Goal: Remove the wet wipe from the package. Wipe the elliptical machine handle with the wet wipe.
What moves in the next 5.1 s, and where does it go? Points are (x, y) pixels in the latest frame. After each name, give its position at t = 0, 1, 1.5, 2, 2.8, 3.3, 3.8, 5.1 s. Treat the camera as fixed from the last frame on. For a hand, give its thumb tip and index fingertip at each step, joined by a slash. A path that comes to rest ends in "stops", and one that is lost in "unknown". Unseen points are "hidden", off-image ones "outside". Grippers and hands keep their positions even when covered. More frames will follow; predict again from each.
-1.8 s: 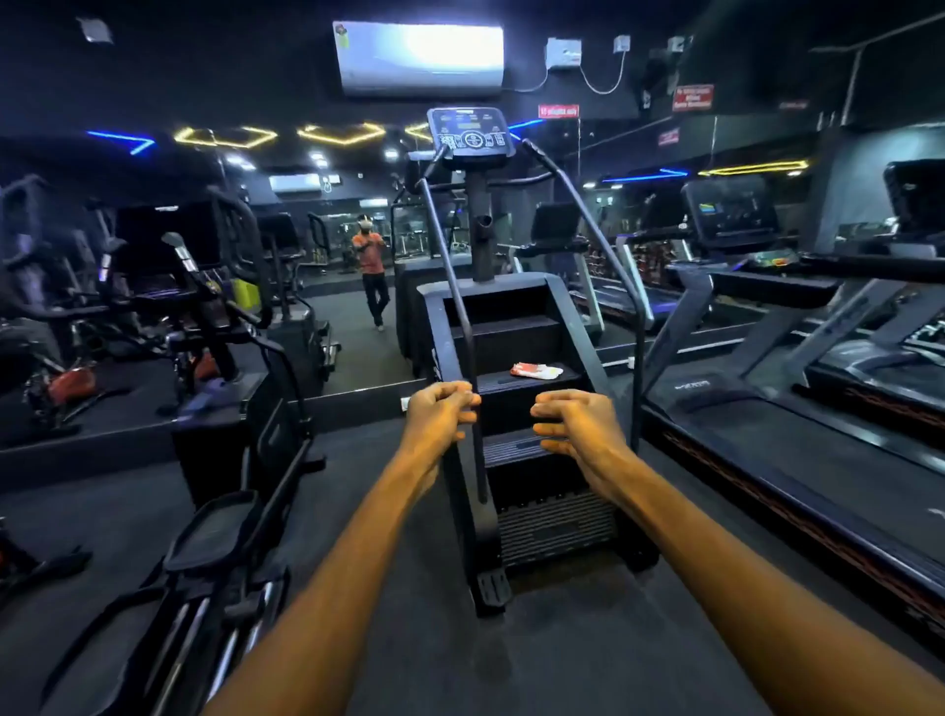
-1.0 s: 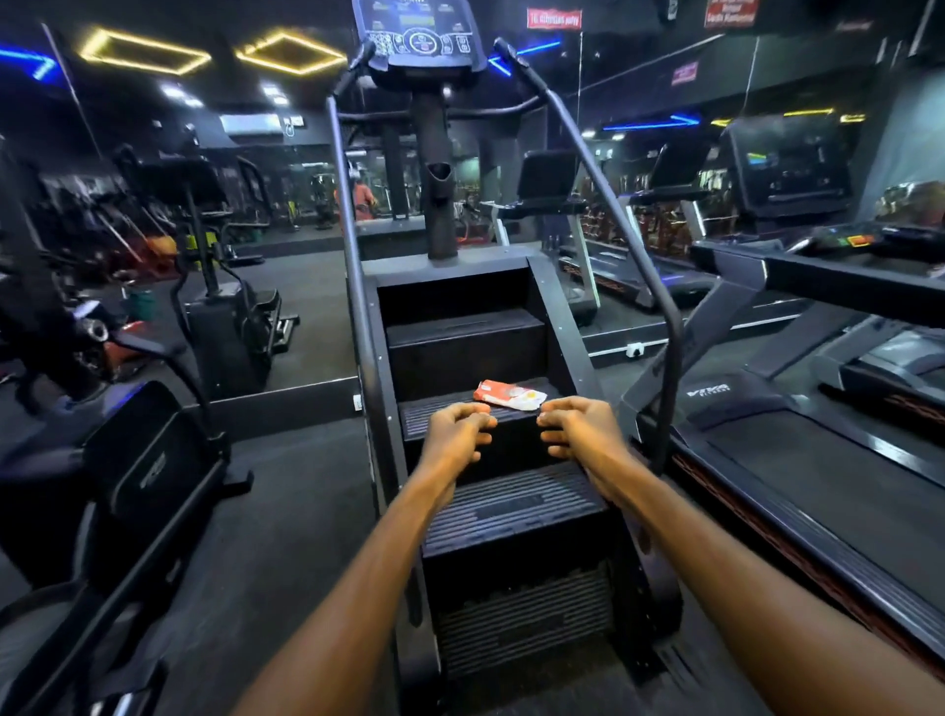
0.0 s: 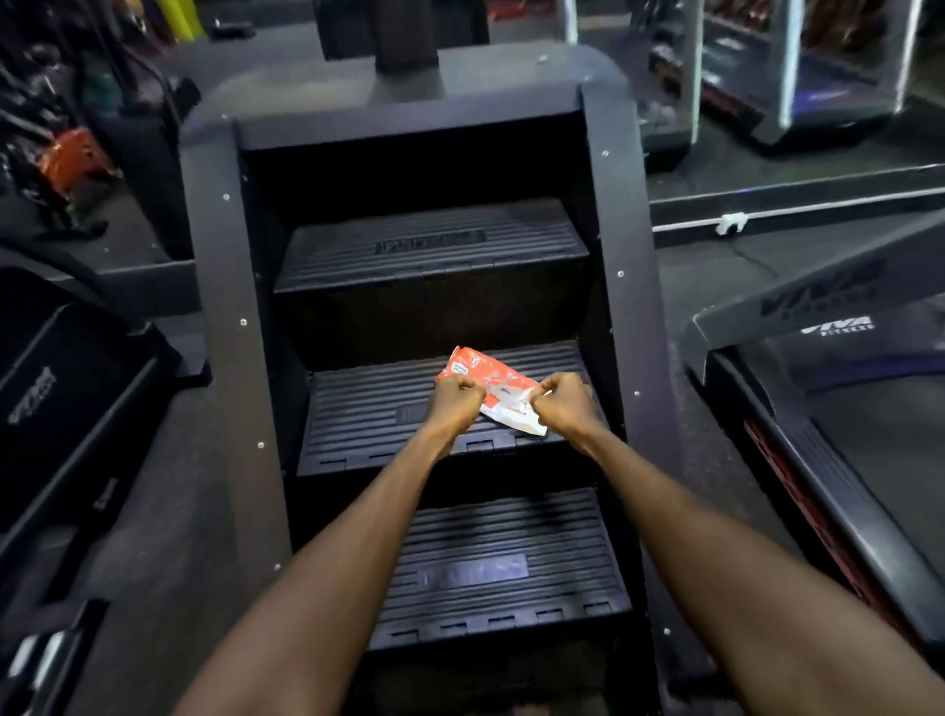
orange and white wet wipe package: (498, 390) (502, 401) (531, 406) (531, 406) hidden hidden hidden hidden
white wet wipe: hidden hidden (400, 450) outside hidden hidden hidden hidden
left hand: (477, 396)/(485, 399) (483, 381)/(488, 385) (399, 451)/(394, 445) outside unknown
right hand: (539, 405)/(532, 407) (507, 373)/(503, 385) (419, 419)/(404, 431) outside unknown

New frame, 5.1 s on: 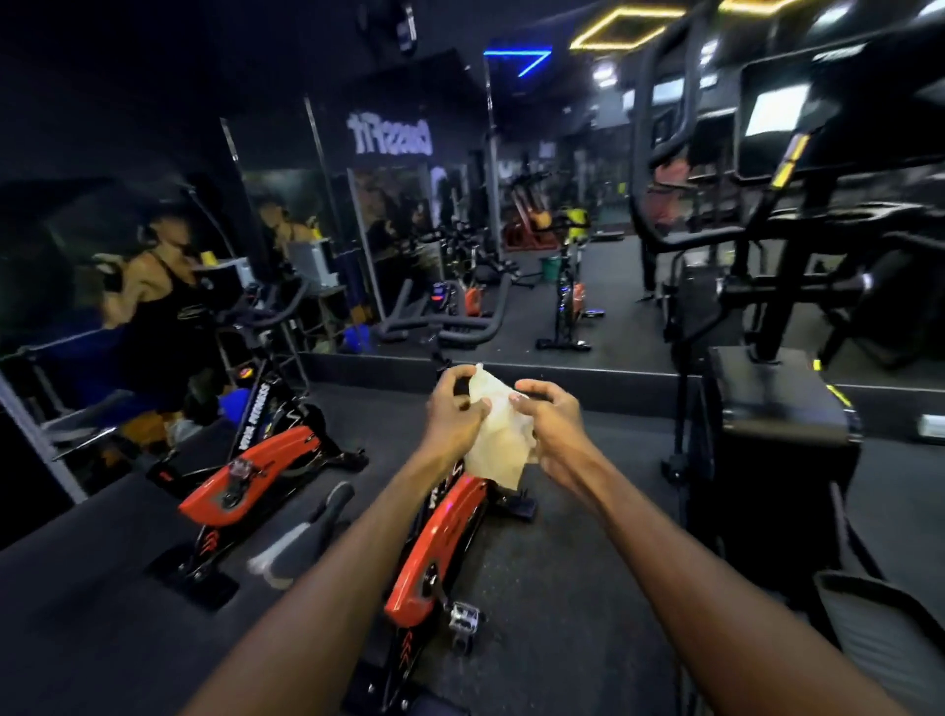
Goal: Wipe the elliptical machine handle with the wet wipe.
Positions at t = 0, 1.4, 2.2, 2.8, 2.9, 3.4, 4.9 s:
white wet wipe: (499, 428) (641, 158) (627, 172) (652, 147) (651, 145) (669, 137) (687, 82)
left hand: (487, 405)/(483, 373) (623, 187)/(627, 183) (621, 170)/(627, 165) (628, 160)/(633, 156) (629, 158)/(635, 154) (627, 151)/(632, 139) (652, 92)/(659, 88)
right hand: (510, 402)/(513, 390) (645, 172)/(641, 166) (639, 176)/(629, 170) (664, 153)/(657, 141) (664, 152)/(656, 137) (678, 153)/(668, 143) (693, 91)/(686, 83)

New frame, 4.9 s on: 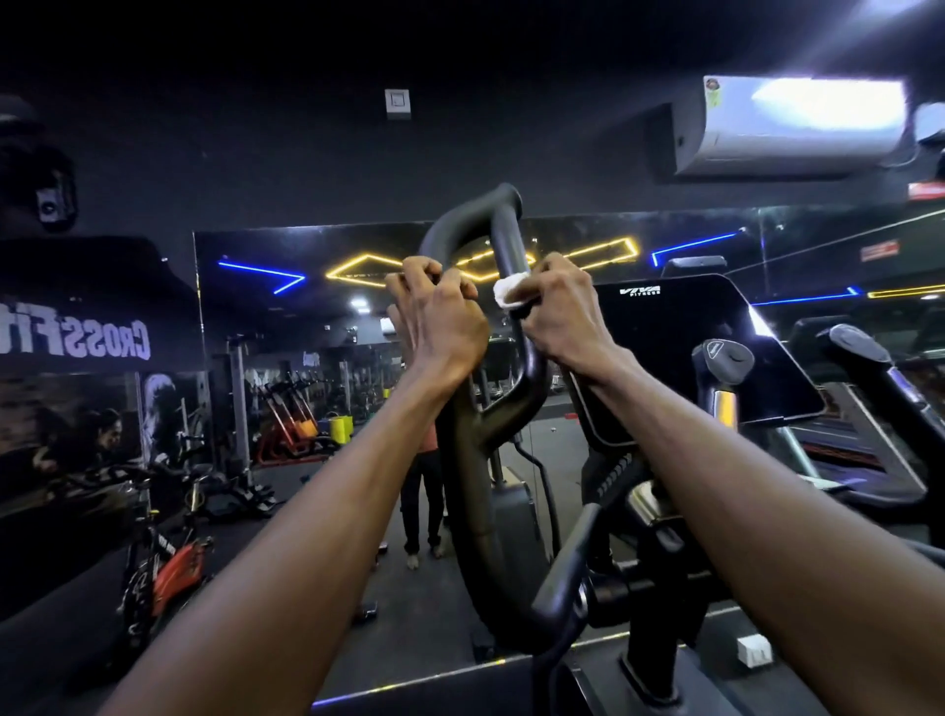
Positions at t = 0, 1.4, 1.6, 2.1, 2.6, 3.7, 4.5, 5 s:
white wet wipe: (511, 289) (495, 227) (495, 223) (509, 207) (473, 189) (424, 213) (425, 225) (407, 260)
left hand: (452, 296)/(463, 292) (450, 244)/(460, 224) (462, 259)/(449, 203) (457, 246)/(449, 204) (460, 246)/(453, 204) (420, 236)/(406, 221) (413, 244)/(408, 240) (409, 273)/(418, 270)
right hand: (525, 305)/(509, 291) (511, 254)/(493, 234) (505, 247)/(484, 222) (495, 230)/(484, 226) (483, 212)/(471, 211) (461, 234)/(435, 211) (445, 237)/(429, 226) (422, 264)/(410, 264)

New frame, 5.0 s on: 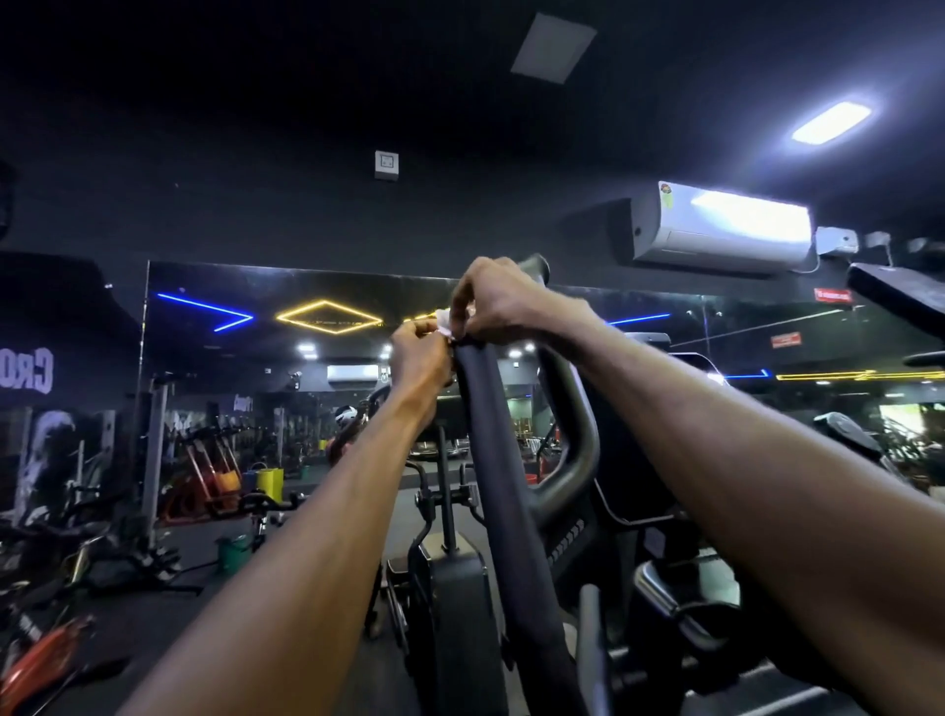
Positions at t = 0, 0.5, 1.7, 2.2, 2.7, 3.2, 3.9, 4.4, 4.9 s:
white wet wipe: (446, 320) (452, 346) (479, 412) (518, 486) (523, 551) (527, 537) (525, 465) (522, 436) (517, 413)
left hand: (441, 332)/(450, 331) (448, 348)/(455, 349) (450, 397)/(470, 402) (457, 411)/(473, 410) (467, 433)/(482, 441) (466, 447)/(480, 463) (456, 376)/(458, 400) (459, 356)/(455, 378) (460, 335)/(451, 346)
right hand: (462, 326)/(448, 324) (463, 355)/(457, 350) (500, 429)/(485, 427) (519, 468)/(508, 471) (507, 522)/(480, 519) (534, 529)/(520, 517) (541, 433)/(544, 445) (521, 415)/(515, 431) (514, 382)/(513, 396)

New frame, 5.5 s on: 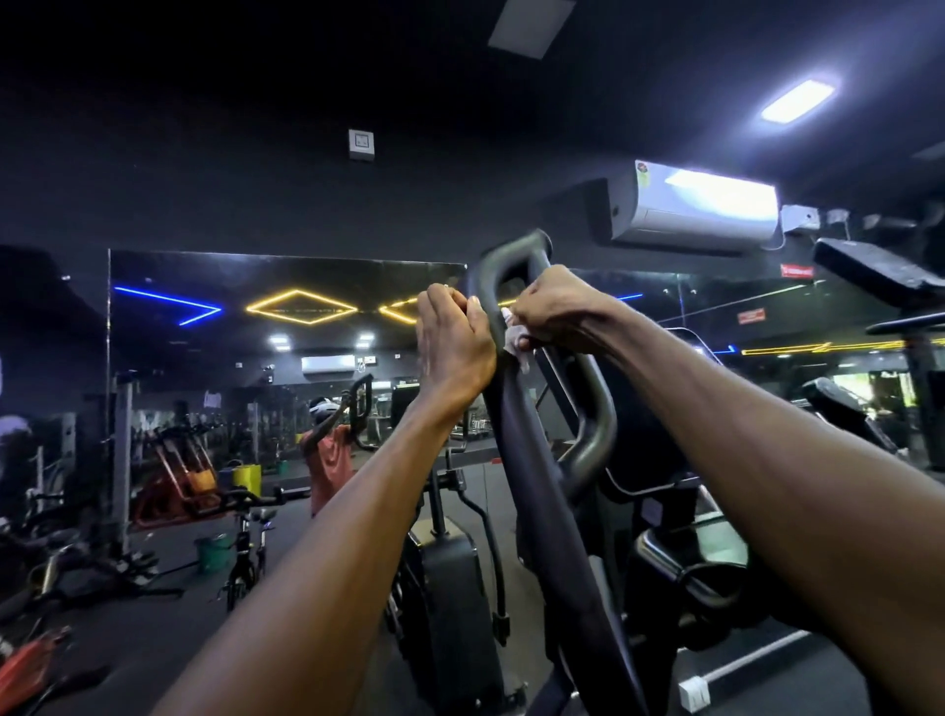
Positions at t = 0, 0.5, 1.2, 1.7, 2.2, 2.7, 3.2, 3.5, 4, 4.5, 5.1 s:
white wet wipe: (515, 334) (505, 303) (516, 265) (514, 279) (512, 287) hidden hidden hidden hidden hidden (595, 508)
left hand: (468, 296)/(460, 305) (473, 267)/(473, 263) (465, 260)/(474, 260) (466, 261)/(475, 261) (467, 261)/(477, 261) (468, 268)/(479, 266) (476, 286)/(480, 266) (477, 295)/(481, 272) (482, 326)/(481, 300) (497, 371)/(483, 342) (499, 380)/(486, 349)
right hand: (515, 315)/(517, 319) (499, 290)/(500, 302) (526, 262)/(525, 268) (520, 268)/(520, 271) (533, 287)/(522, 289) (538, 318)/(530, 314) (559, 346)/(540, 342) (569, 373)/(562, 369) (583, 438)/(579, 435) (571, 464)/(587, 466) (579, 529)/(589, 505)

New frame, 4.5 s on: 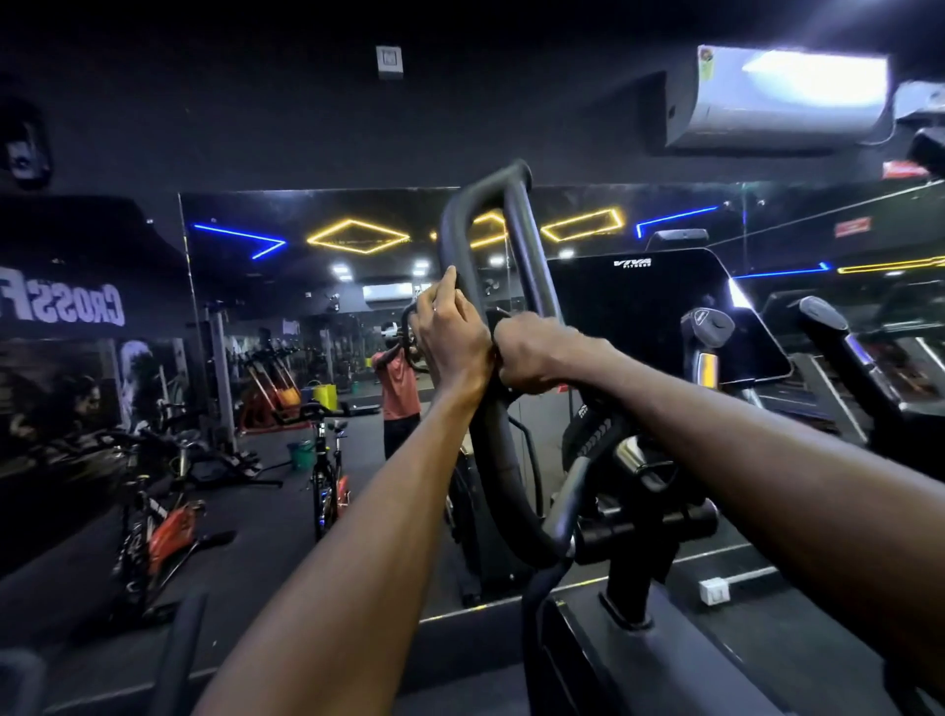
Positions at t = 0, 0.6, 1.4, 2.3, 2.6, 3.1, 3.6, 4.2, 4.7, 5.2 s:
white wet wipe: hidden (524, 404) (542, 387) (565, 306) (555, 285) (544, 254) (542, 223) (530, 196) (540, 145) (495, 164)
left hand: (455, 295)/(449, 270) (457, 303)/(450, 277) (457, 303)/(454, 284) (472, 272)/(469, 229) (463, 262)/(467, 220) (466, 230)/(474, 204) (467, 213)/(477, 194) (470, 201)/(480, 186) (471, 207)/(478, 186) (467, 202)/(473, 184)
right hand: (507, 369)/(515, 370) (514, 419)/(515, 400) (542, 392)/(537, 368) (569, 313)/(540, 309) (565, 291)/(540, 289) (542, 253)/(519, 254) (542, 181)/(527, 210) (528, 199)/(527, 196) (532, 163)/(527, 154) (506, 174)/(493, 171)

